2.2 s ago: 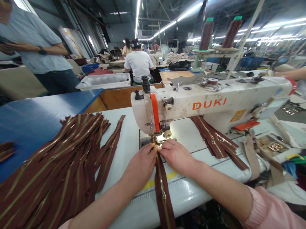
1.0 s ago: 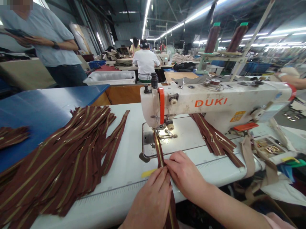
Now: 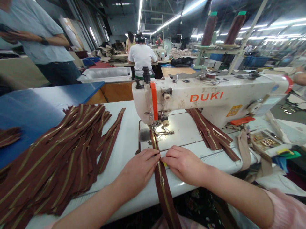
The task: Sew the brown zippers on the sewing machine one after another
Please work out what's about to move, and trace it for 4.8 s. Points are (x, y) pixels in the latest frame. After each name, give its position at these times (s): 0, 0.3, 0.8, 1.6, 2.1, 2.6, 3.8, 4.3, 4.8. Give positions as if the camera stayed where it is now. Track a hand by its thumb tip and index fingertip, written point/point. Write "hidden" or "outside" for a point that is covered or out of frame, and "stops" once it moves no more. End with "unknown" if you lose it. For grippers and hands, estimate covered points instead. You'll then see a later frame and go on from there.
brown zipper with brass teeth: (161, 177) (162, 177) (162, 176) (159, 168) (157, 161) (157, 157) hidden hidden hidden
left hand: (155, 162)/(162, 159) (155, 162)/(163, 158) (155, 162)/(162, 158) (153, 158)/(160, 155) (152, 149)/(157, 146) (151, 147)/(156, 142) unknown
right hand: (168, 164)/(164, 165) (165, 167)/(166, 167) (166, 171)/(166, 170) (164, 165)/(165, 165) (160, 150)/(162, 151) (159, 142)/(158, 143) (193, 140)/(187, 136) (213, 132)/(211, 134) (205, 137)/(202, 140)

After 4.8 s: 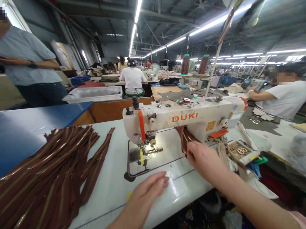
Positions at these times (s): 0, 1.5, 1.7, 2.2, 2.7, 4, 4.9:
brown zipper with brass teeth: (184, 141) (174, 183) (142, 210) (135, 168) (136, 165) (140, 167) (142, 163)
left hand: (163, 180)/(167, 176) (162, 224)/(171, 197) (139, 198)/(149, 188) (134, 144)/(133, 147) (138, 168)/(140, 160) (139, 167)/(144, 162) (141, 161)/(145, 156)
right hand: (190, 152)/(188, 156) (169, 186)/(164, 188) (139, 209)/(138, 218) (140, 176)/(144, 184) (143, 171)/(146, 174) (144, 169)/(144, 172) (142, 147)/(142, 148)

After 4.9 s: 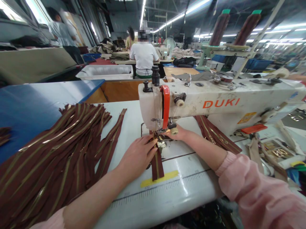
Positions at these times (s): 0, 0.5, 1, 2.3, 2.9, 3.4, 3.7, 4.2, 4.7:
left hand: (155, 147)/(159, 141) (156, 149)/(159, 144) (159, 150)/(162, 144) (159, 150)/(162, 145) (158, 151)/(162, 145) (158, 150)/(162, 145) (160, 168)/(164, 160) (159, 184)/(167, 174) (160, 186)/(168, 176)

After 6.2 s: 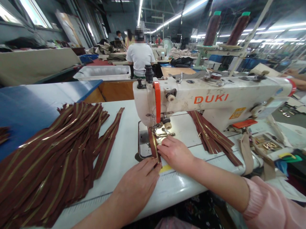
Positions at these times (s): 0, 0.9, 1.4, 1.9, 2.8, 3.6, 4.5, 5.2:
brown zipper with brass teeth: (153, 142) (152, 137) (152, 133) (152, 134) (150, 130) (147, 139) (146, 183) (115, 176)
left hand: (155, 175)/(162, 169) (155, 164)/(159, 160) (155, 153)/(158, 149) (153, 156)/(156, 150) (151, 141)/(154, 138) (144, 163)/(150, 157) (156, 185)/(161, 172) (128, 168)/(145, 159)
right hand: (159, 150)/(162, 154) (158, 145)/(160, 147) (158, 145)/(159, 146) (159, 147)/(161, 149) (159, 142)/(160, 145) (160, 144)/(160, 148) (172, 162)/(173, 167) (149, 150)/(147, 150)

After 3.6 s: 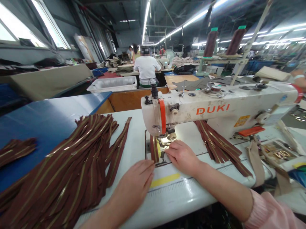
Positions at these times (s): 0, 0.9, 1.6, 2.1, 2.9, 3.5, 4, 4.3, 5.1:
brown zipper with brass teeth: (153, 148) (154, 191) (124, 183) (119, 188) (119, 187) (118, 188) (162, 199) (162, 201) (164, 195)
left hand: (151, 171)/(157, 165) (163, 193)/(167, 181) (136, 176)/(152, 167) (153, 163)/(157, 165) (152, 164)/(159, 161) (151, 166)/(160, 162) (159, 167)/(165, 170) (156, 172)/(165, 166) (156, 159)/(163, 153)
right hand: (166, 152)/(166, 155) (177, 171)/(179, 176) (155, 157)/(154, 158) (166, 157)/(162, 160) (165, 153)/(164, 157) (165, 152)/(164, 156) (164, 152)/(162, 155) (163, 152)/(162, 155) (164, 159)/(162, 160)

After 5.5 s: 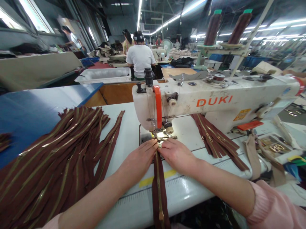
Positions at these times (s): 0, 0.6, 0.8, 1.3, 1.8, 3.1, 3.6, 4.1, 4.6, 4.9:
brown zipper with brass teeth: (159, 190) (160, 188) (159, 187) (160, 185) (162, 184) (166, 183) (165, 186) (165, 190) stops
left hand: (153, 152)/(161, 146) (155, 150)/(160, 144) (155, 150)/(159, 144) (154, 150)/(159, 145) (156, 150)/(159, 146) (166, 193)/(172, 185) (165, 189)/(173, 184) (158, 172)/(167, 168) stops
right hand: (160, 153)/(159, 155) (160, 152)/(161, 154) (160, 152)/(161, 153) (160, 152)/(161, 153) (161, 150)/(161, 151) (168, 171)/(166, 178) (168, 178)/(166, 177) (172, 174)/(169, 172) (170, 176)/(170, 176) (170, 178)/(169, 177)

